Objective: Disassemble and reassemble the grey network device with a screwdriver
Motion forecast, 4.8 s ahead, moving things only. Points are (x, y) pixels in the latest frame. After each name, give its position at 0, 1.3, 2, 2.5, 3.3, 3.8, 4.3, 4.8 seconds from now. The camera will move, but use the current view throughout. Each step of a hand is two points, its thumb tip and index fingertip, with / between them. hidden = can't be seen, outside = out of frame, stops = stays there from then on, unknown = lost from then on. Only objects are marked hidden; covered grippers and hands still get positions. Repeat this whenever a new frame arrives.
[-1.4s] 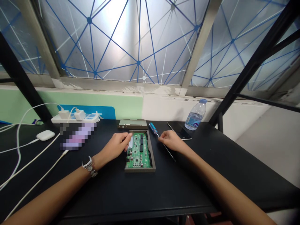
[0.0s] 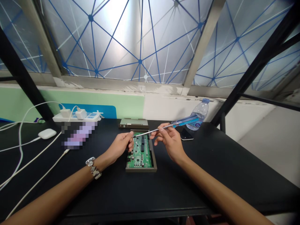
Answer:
blue-handled screwdriver: (171, 126) (150, 99) (150, 107) stops
left hand: (135, 131)/(130, 142) (144, 120)/(143, 123) (148, 128)/(147, 129) (148, 128)/(149, 129) (150, 129)/(147, 128) (148, 128)/(148, 129) (150, 128)/(150, 127) (149, 126)/(147, 126)
right hand: (160, 128)/(160, 129) (146, 112)/(146, 113) (147, 120)/(148, 121) (146, 119)/(147, 121) (146, 120)/(150, 122) (145, 119)/(145, 119) (146, 118)/(146, 118) (143, 117)/(151, 118)

